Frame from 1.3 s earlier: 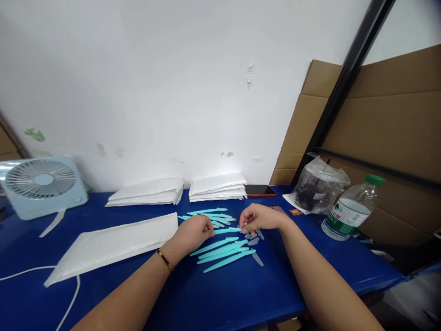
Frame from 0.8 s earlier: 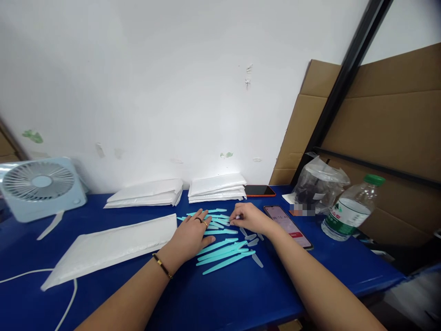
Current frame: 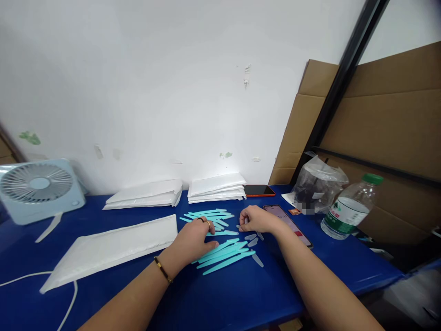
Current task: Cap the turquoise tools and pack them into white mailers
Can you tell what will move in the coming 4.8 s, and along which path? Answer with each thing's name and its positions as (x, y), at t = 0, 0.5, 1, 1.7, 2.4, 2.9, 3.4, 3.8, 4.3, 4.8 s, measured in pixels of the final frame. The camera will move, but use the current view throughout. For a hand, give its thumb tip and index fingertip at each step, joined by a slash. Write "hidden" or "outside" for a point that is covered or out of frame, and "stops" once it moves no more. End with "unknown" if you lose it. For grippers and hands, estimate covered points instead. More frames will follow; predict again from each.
turquoise tool: (219, 246) (220, 236) (221, 234) (221, 231) hidden hidden hidden hidden hidden hidden
turquoise tool: hidden hidden hidden (220, 252) (220, 252) (224, 238) (221, 236) (216, 231) stops
clear plastic cap: hidden hidden hidden hidden (244, 221) (249, 215) (247, 214) (243, 216) (235, 226) (233, 226)
left hand: (218, 241)/(215, 233) (214, 237)/(212, 242) (212, 234)/(211, 239) (211, 231)/(209, 235) (215, 231)/(215, 229) (215, 239)/(213, 242) (207, 233)/(210, 235) (204, 236)/(208, 239) (205, 233)/(208, 236) (205, 232)/(207, 236)
right hand: (242, 231)/(245, 227) (243, 233)/(243, 230) (240, 235)/(240, 233) (240, 233)/(240, 230) (246, 227)/(240, 224) (249, 218)/(247, 217) (252, 218)/(245, 216) (248, 220)/(242, 220) (235, 229)/(234, 227) (234, 229)/(233, 227)

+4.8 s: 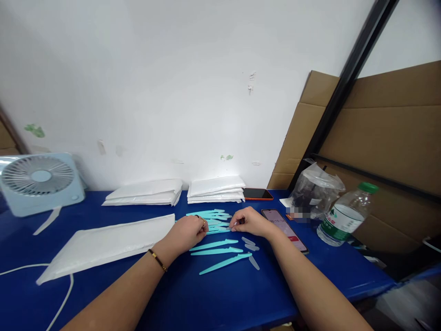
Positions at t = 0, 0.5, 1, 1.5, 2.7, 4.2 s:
clear plastic cap: (252, 247) (252, 247) (252, 247) (252, 247) (245, 232) (237, 241)
clear plastic cap: (248, 241) (248, 241) (245, 240) (238, 237) hidden hidden
left hand: (203, 233)/(205, 236) (205, 232)/(207, 236) (216, 243)/(213, 242) (213, 237)/(211, 240) (216, 245)/(214, 247) (215, 244)/(214, 246)
right hand: (232, 230)/(231, 229) (228, 233)/(227, 231) (249, 242)/(248, 238) (238, 241)/(238, 239) (247, 232)/(243, 228) (240, 244)/(236, 242)

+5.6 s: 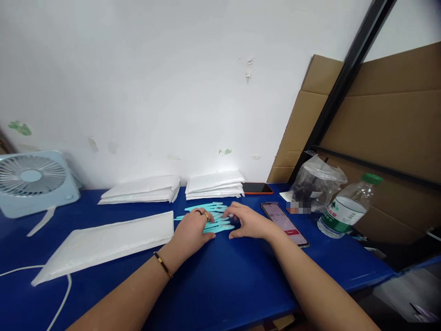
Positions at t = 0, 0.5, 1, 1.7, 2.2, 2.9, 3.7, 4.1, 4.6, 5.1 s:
white padded mailer: (109, 243) (109, 243) (109, 243) (109, 243) (109, 243) (103, 250) (179, 265) (194, 268) (195, 258) (200, 250)
bundle of turquoise tools: (211, 218) (212, 221) (217, 210) (216, 237) (232, 253) (255, 285) (268, 255) (272, 257) (251, 263) (237, 255)
left hand: (214, 236)/(213, 222) (214, 225)/(213, 218) (221, 218)/(219, 212) (219, 229)/(218, 230) (223, 248)/(219, 247) (131, 245)/(142, 232) (195, 249)/(183, 221) (188, 318)/(221, 246) (214, 283)/(226, 255) (182, 285)/(181, 221)
right hand: (231, 238)/(224, 218) (221, 227)/(215, 216) (221, 217)/(214, 203) (214, 254)/(210, 250) (233, 283)/(233, 272) (247, 318)/(263, 317) (264, 280)/(274, 276) (273, 284)/(280, 278) (273, 270)/(265, 262) (251, 279)/(238, 245)

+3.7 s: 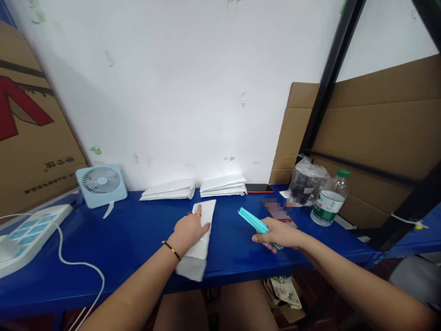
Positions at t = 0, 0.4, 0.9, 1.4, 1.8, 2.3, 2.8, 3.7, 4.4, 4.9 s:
white padded mailer: (198, 238) (209, 238) (209, 230) (212, 231) (216, 236) (215, 241) (214, 241) (214, 241) (215, 240) (212, 247)
bundle of turquoise tools: (259, 227) (262, 229) (250, 238) (240, 233) (247, 238) (246, 237) (246, 237) hidden hidden hidden
left hand: (209, 226)/(200, 209) (207, 264)/(227, 225) (222, 245)/(230, 229) (201, 249)/(198, 210) (206, 250)/(193, 220) (211, 255)/(195, 227) (211, 255)/(195, 227) (211, 254)/(194, 227) (194, 244)/(203, 230) (210, 284)/(213, 280)
right hand: (254, 240)/(263, 240) (260, 243)/(267, 242) (265, 240)/(260, 236) (249, 246)/(240, 226) (247, 233)/(237, 214) (257, 220)/(249, 214) (254, 236)/(250, 228) (254, 262)/(247, 237) (259, 252)/(247, 247) (229, 272)/(229, 274)

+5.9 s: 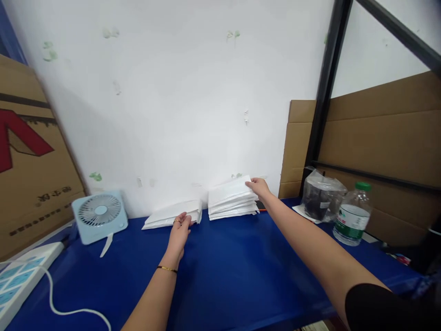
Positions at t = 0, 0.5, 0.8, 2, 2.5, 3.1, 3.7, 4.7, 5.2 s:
white padded mailer: (174, 211) (174, 211) (177, 210) (219, 193) (188, 192) (196, 233) (183, 247) (169, 244) (169, 244)
bundle of turquoise tools: hidden hidden hidden (241, 227) (249, 238) (247, 249) (257, 253) stops
left hand: (191, 215)/(187, 212) (182, 217)/(185, 217) (180, 213)/(188, 213) (226, 185)/(221, 179) (197, 185)/(194, 178) (215, 233)/(213, 213) (207, 253)/(206, 232) (241, 232)/(241, 231) (236, 235)/(233, 231)
right hand: (247, 182)/(247, 183) (196, 212)/(195, 204) (199, 202)/(192, 200) (241, 215)/(237, 218) (260, 215)/(261, 224) (251, 222)/(254, 231) (250, 237)/(252, 233) (251, 229)/(250, 229) (248, 233)/(248, 230)

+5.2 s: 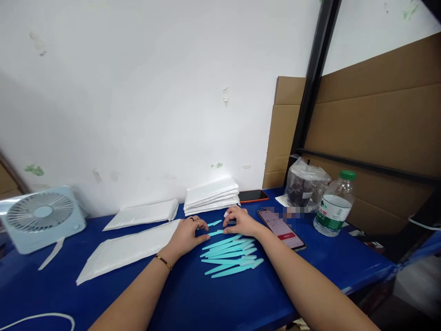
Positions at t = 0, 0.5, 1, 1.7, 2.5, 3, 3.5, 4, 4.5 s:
turquoise tool: hidden hidden (222, 242) (222, 242) (214, 234) (210, 230) (209, 229) hidden hidden
turquoise tool: hidden hidden hidden hidden hidden (226, 246) (214, 233) (213, 230) hidden
turquoise tool: hidden hidden hidden hidden hidden (214, 248) (214, 248) (212, 238) (210, 230)
clear plastic cap: hidden hidden hidden hidden hidden (240, 239) (229, 228) (227, 229) hidden
clear plastic cap: hidden hidden hidden hidden hidden hidden (236, 242) (231, 238) (231, 228)
left hand: (209, 234)/(208, 230) (208, 232)/(207, 233) (206, 230)/(206, 227) (203, 231)/(201, 229) (211, 235)/(209, 240) (213, 238)/(211, 240) (202, 234)/(200, 238) (210, 243)/(206, 245) (203, 229)/(200, 234)
right hand: (224, 231)/(225, 226) (224, 230)/(225, 227) (236, 225)/(236, 222) (234, 223)/(236, 221) (228, 230)/(232, 230) (242, 241)/(243, 236) (231, 229)/(235, 228) (230, 239)/(234, 237) (232, 229)/(236, 226)

